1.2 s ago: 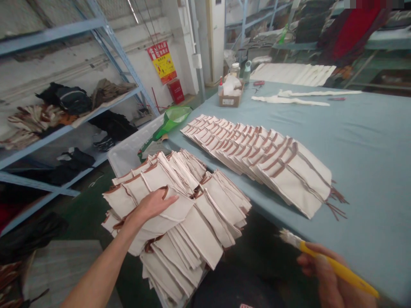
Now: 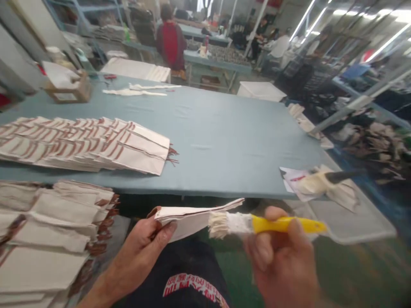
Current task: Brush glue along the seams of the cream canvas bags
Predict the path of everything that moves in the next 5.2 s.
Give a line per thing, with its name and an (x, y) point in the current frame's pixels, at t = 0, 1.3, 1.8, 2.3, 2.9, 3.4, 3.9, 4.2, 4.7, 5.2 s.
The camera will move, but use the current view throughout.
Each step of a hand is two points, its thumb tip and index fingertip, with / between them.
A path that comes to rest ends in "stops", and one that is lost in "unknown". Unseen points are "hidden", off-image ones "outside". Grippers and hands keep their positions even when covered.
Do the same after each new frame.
yellow-handled glue brush: hidden (226, 215) (224, 229) (239, 234) (237, 238) (224, 246) (232, 235) (239, 231) (245, 231) (250, 227)
cream canvas bag with brown trim: (193, 219) (181, 205) (182, 199) (187, 201) (190, 204) (189, 209) (188, 210) (188, 209) (189, 212) (193, 215)
left hand: (174, 223)/(180, 229) (175, 219)/(179, 232) (174, 219)/(183, 227) (179, 222)/(190, 227) (184, 224)/(192, 233) (184, 231)/(191, 240) (183, 232)/(189, 244) (184, 231)/(191, 241) (188, 219)/(193, 229) (194, 221)/(191, 230)

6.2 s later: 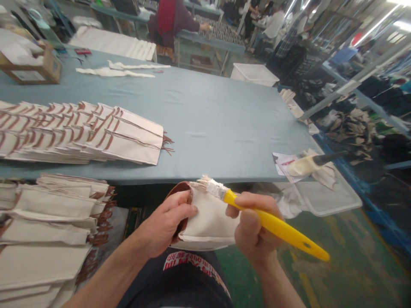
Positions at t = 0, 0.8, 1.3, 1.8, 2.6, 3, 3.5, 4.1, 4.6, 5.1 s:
yellow-handled glue brush: (257, 214) (235, 234) (248, 236) (223, 216) (284, 239) (267, 254) (223, 284) (262, 264) (295, 249) (336, 245)
cream canvas bag with brown trim: (204, 219) (200, 227) (200, 221) (186, 218) (198, 204) (184, 211) (168, 202) (186, 205) (227, 229) (252, 229)
left hand: (204, 211)/(200, 210) (196, 218)/(191, 224) (197, 214)/(192, 222) (199, 217)/(202, 221) (188, 223)/(186, 239) (178, 224)/(183, 239) (165, 224)/(172, 235) (183, 218)/(181, 233) (227, 229)/(221, 236) (253, 228)/(247, 234)
right hand: (236, 208)/(229, 203) (216, 218)/(209, 218) (233, 225)/(225, 228) (217, 208)/(209, 207) (294, 228)/(265, 229) (260, 235)/(240, 233) (209, 256)/(199, 257) (255, 243)/(236, 247) (292, 233)/(266, 235) (314, 230)/(295, 229)

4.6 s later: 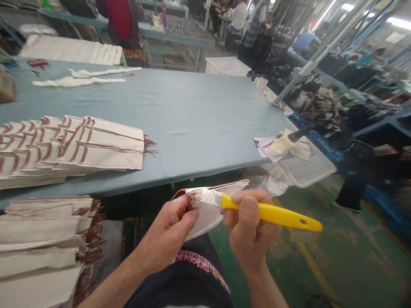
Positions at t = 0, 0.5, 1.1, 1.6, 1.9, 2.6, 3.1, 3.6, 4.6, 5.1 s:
yellow-handled glue brush: (253, 210) (290, 200) (280, 194) (300, 211) (285, 190) (286, 172) (288, 162) (289, 173) (258, 174) (266, 176)
cream canvas bag with brown trim: (204, 210) (228, 206) (240, 215) (238, 215) (239, 208) (253, 197) (253, 192) (227, 201) (215, 191) (221, 191)
left hand: (203, 210)/(201, 218) (229, 205)/(225, 212) (232, 211)/(230, 214) (231, 210)/(229, 213) (232, 203)/(230, 209) (244, 187)/(243, 200) (239, 204)/(236, 218) (225, 199)/(223, 212) (217, 189)/(214, 205) (222, 192)/(219, 209)
right hand: (248, 197)/(233, 205) (272, 192)/(260, 196) (259, 190)/(258, 200) (278, 205)/(267, 209) (272, 187)/(262, 187) (283, 166)/(268, 171) (293, 152)/(273, 162) (294, 163)/(275, 172) (264, 163)/(247, 176) (273, 162)/(258, 179)

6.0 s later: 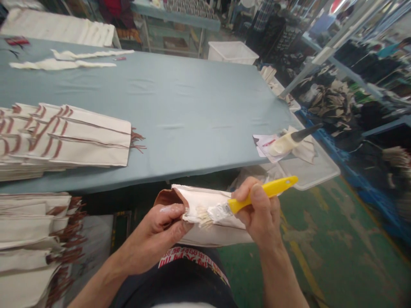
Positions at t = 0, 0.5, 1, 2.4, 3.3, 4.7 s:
yellow-handled glue brush: (247, 199) (257, 191) (241, 210) (251, 202) (237, 203) (230, 218)
cream canvas bag with brown trim: (203, 216) (197, 210) (178, 199) (188, 197) (184, 199) (183, 218)
left hand: (196, 219)/(197, 236) (194, 214)/(191, 232) (188, 215)/(189, 229) (193, 208)/(194, 221) (193, 209)/(195, 219) (197, 226)/(196, 240)
right hand: (251, 182)/(236, 201) (261, 176)/(243, 191) (236, 194)/(226, 212) (243, 188)/(235, 204) (235, 190)/(227, 204) (227, 204)/(223, 216)

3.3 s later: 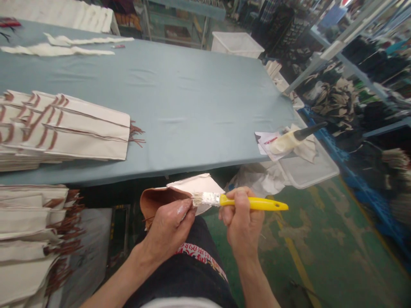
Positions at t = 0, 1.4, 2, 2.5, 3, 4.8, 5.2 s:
yellow-handled glue brush: (239, 202) (231, 216) (239, 218) (238, 211) (269, 211) (303, 149) (288, 147)
cream canvas bag with brown trim: (184, 195) (182, 214) (187, 210) (182, 198) (214, 193) hidden hidden
left hand: (193, 206)/(194, 216) (196, 223)/(195, 236) (192, 222)/(193, 233) (181, 212)/(185, 225) (200, 212)/(198, 230) unknown
right hand: (238, 188)/(228, 202) (228, 202)/(223, 214) (245, 203)/(234, 212) (245, 196)/(236, 209) (283, 194)/(268, 208) (304, 143)/(298, 146) (286, 142)/(285, 144)

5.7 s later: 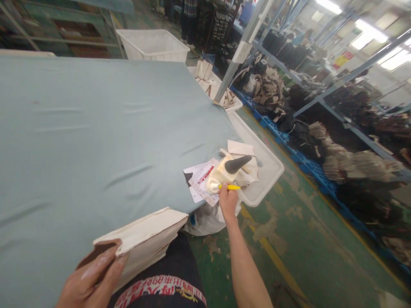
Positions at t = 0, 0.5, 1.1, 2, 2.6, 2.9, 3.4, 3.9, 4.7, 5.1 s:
yellow-handled glue brush: (225, 187) (231, 193) (225, 207) (244, 220) (200, 254) (187, 247) (189, 262) (188, 280) (196, 265) (183, 285)
cream canvas bag with brown trim: hidden (149, 242) (155, 245) (151, 255) (135, 260) (133, 272) (113, 259) (119, 273) (110, 295) outside
right hand: (220, 183)/(221, 184) (230, 187)/(226, 193) (218, 207)/(216, 203) (256, 215)/(243, 214) (214, 231)/(205, 242) (203, 225)/(192, 238) (205, 240)/(190, 256) (203, 250)/(191, 270) (217, 240)/(197, 252) (205, 272)/(179, 270)

